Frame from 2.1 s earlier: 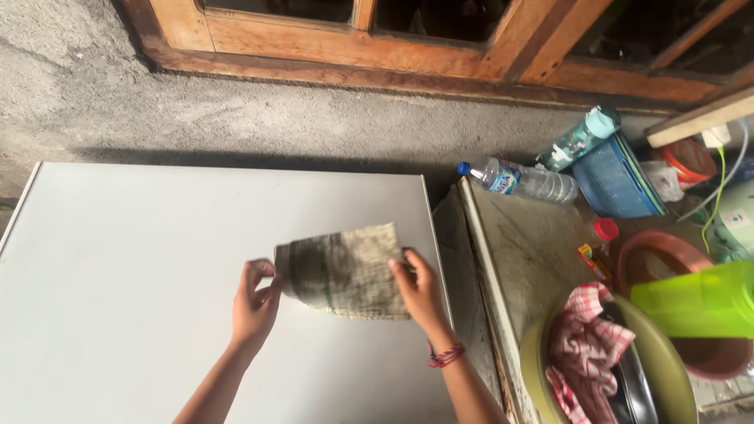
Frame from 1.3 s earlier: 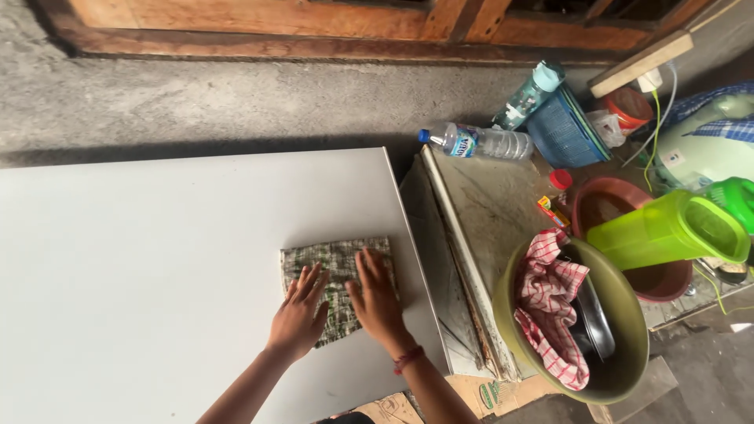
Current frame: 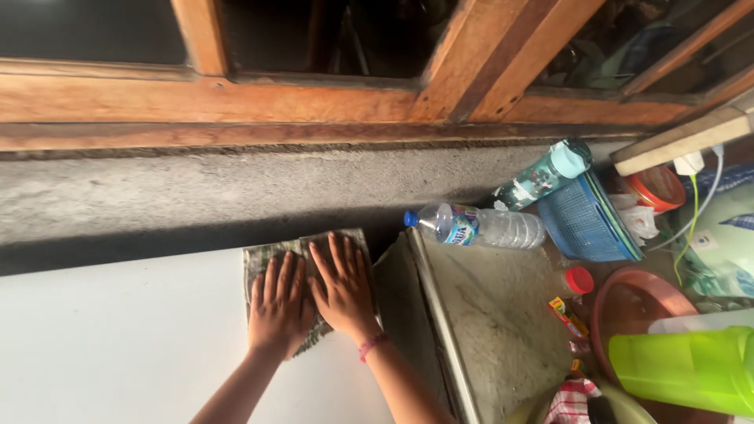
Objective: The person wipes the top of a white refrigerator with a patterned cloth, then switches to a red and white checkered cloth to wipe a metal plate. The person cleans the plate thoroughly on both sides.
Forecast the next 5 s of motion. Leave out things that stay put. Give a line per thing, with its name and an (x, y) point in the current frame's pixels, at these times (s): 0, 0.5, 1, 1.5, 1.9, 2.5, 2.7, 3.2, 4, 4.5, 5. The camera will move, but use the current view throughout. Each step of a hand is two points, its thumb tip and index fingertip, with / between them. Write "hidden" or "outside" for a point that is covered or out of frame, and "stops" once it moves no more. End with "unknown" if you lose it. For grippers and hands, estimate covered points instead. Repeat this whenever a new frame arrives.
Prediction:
gray-green patterned cloth: (309, 287) (315, 281) (318, 327) outside outside (327, 355) (319, 293) (320, 277) outside outside outside
left hand: (310, 299)/(299, 261) (315, 292)/(310, 252) (316, 336)/(313, 293) outside/(330, 382) outside (335, 358)/(323, 319) (332, 304)/(316, 267) (331, 289)/(320, 250) outside/(366, 417) outside outside
right hand: (312, 281)/(312, 244) (315, 273)/(318, 235) (317, 324)/(324, 282) outside/(342, 381) outside (342, 334)/(345, 300) (334, 274)/(335, 242) (341, 254)/(340, 226) outside outside outside

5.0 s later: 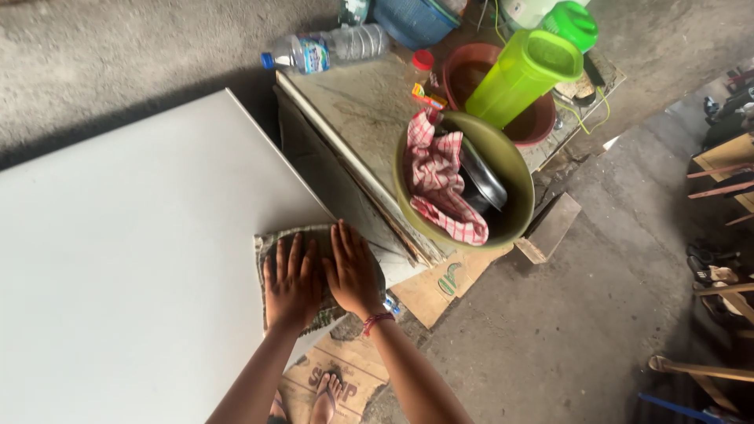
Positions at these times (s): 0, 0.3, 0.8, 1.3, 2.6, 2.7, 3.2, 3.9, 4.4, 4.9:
gray-green patterned cloth: (316, 277) (331, 307) (333, 324) (328, 295) (346, 319) (343, 312) (310, 279) (269, 223) (210, 190) (168, 153)
left hand: (317, 282)/(311, 244) (333, 304)/(332, 269) (337, 330)/(331, 294) (333, 300)/(325, 259) (349, 323)/(347, 286) (348, 318)/(345, 282) (316, 286)/(303, 251) (282, 242)/(255, 207) (223, 200)/(190, 176) (177, 171)/(144, 137)
right hand: (323, 261)/(333, 228) (339, 295)/(351, 261) (338, 308)/(358, 276) (334, 266)/(344, 242) (358, 302)/(371, 273) (354, 293)/(368, 264) (312, 260)/(324, 227) (260, 206)/(258, 169) (195, 173)/(181, 133) (151, 137)/(133, 101)

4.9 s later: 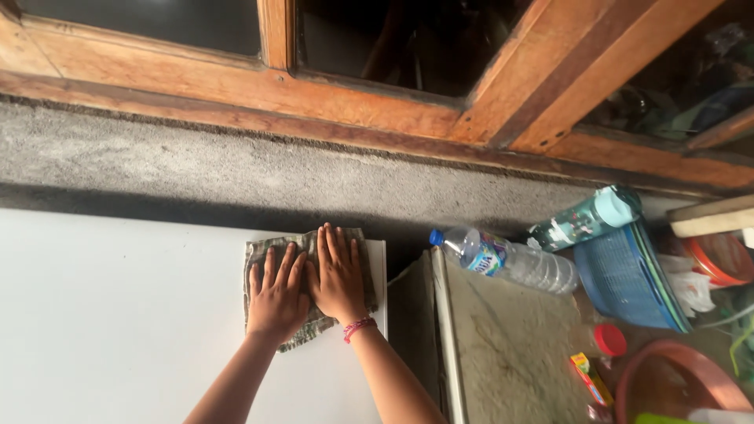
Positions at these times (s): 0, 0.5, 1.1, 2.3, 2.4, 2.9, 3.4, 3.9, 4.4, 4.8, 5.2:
gray-green patterned cloth: (309, 285) (308, 281) (276, 336) (266, 263) (275, 262) (318, 263) (322, 268) (265, 282) (146, 272) (160, 269) (222, 277)
left hand: (302, 301)/(303, 256) (302, 292)/(305, 251) (276, 341)/(278, 299) (271, 266)/(273, 232) (275, 265)/(281, 233) (320, 258)/(327, 231) (322, 266)/(329, 238) (269, 286)/(273, 251) (148, 274)/(148, 236) (169, 264)/(175, 230) (239, 279)/(235, 239)
right hand: (307, 268)/(319, 230) (310, 262)/(316, 228) (276, 316)/(297, 282) (271, 252)/(276, 216) (278, 249)/(284, 214) (326, 246)/(330, 218) (326, 256)/(325, 225) (259, 276)/(271, 236) (135, 258)/(150, 219) (159, 255)/(162, 219) (227, 258)/(232, 225)

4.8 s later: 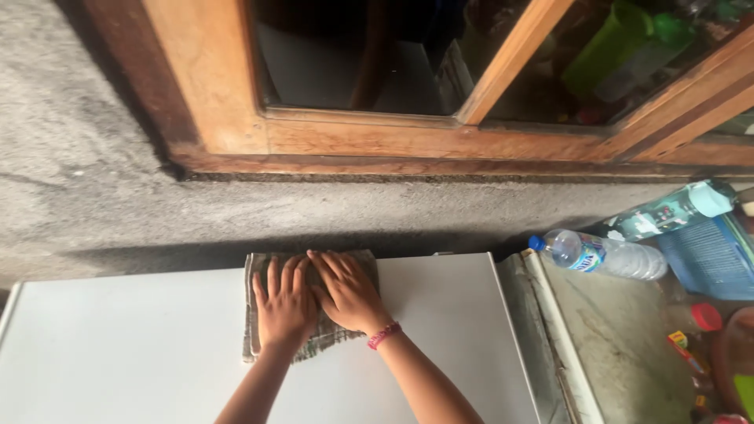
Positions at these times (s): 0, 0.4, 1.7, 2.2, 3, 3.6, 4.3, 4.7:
gray-green patterned cloth: (311, 302) (370, 301) (390, 306) (280, 314) (269, 321) (348, 321) (386, 328) (378, 349)
left hand: (309, 295)/(306, 261) (373, 299)/(367, 263) (391, 303)/(387, 269) (285, 308)/(279, 273) (272, 318)/(268, 278) (346, 318)/(342, 280) (385, 325)/(384, 289) (377, 348)/(376, 313)
right hand: (316, 290)/(311, 256) (379, 285)/(376, 253) (395, 292)/(397, 258) (282, 295)/(279, 259) (273, 307)/(266, 270) (352, 308)/(345, 271) (396, 315)/(389, 293) (387, 344)/(382, 312)

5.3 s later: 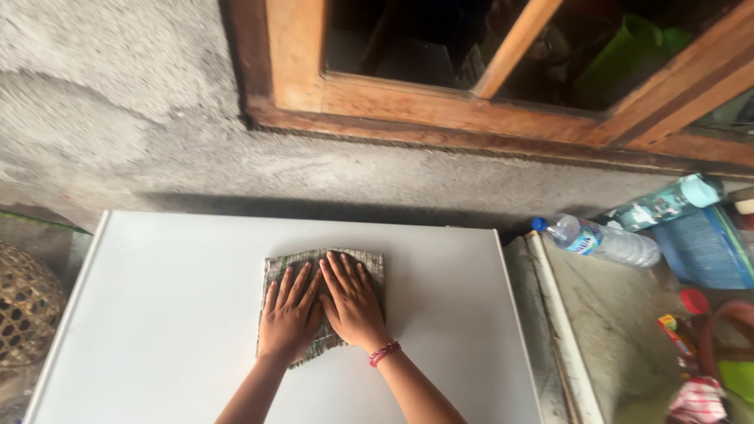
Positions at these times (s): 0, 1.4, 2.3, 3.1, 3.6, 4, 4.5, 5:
gray-green patterned cloth: (322, 303) (348, 240) (194, 246) (169, 256) (225, 280) (293, 279) (321, 272) (268, 259)
left hand: (323, 305)/(318, 271) (351, 242)/(353, 216) (197, 253)/(196, 216) (174, 263)/(168, 225) (231, 292)/(226, 252) (297, 289)/(297, 252) (324, 281)/(325, 245) (272, 267)/(271, 231)
right hand: (322, 296)/(322, 262) (353, 226)/(350, 202) (196, 239)/(190, 206) (169, 247)/(155, 215) (229, 273)/(217, 242) (298, 273)/(291, 243) (327, 262)/(322, 231) (273, 248)/(266, 218)

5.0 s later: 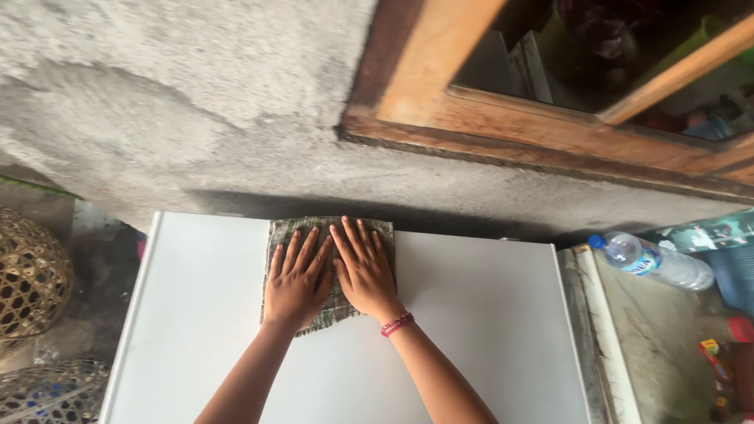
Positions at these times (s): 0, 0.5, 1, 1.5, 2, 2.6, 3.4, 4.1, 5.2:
gray-green patterned cloth: (329, 272) (236, 255) (222, 244) (214, 287) (194, 367) (209, 303) (220, 242) (221, 272) (211, 324)
left hand: (331, 279)/(331, 239) (241, 262)/(238, 218) (223, 238)/(219, 205) (214, 293)/(206, 250) (201, 364)/(179, 321) (213, 309)/(201, 263) (216, 238)/(208, 198) (220, 276)/(211, 232) (220, 321)/(193, 280)
right hand: (336, 261)/(329, 228) (243, 242)/(231, 208) (228, 226)/(220, 198) (216, 277)/(200, 243) (199, 358)/(185, 319) (210, 294)/(192, 260) (220, 227)/(210, 197) (222, 262)/(210, 228) (213, 316)/(198, 280)

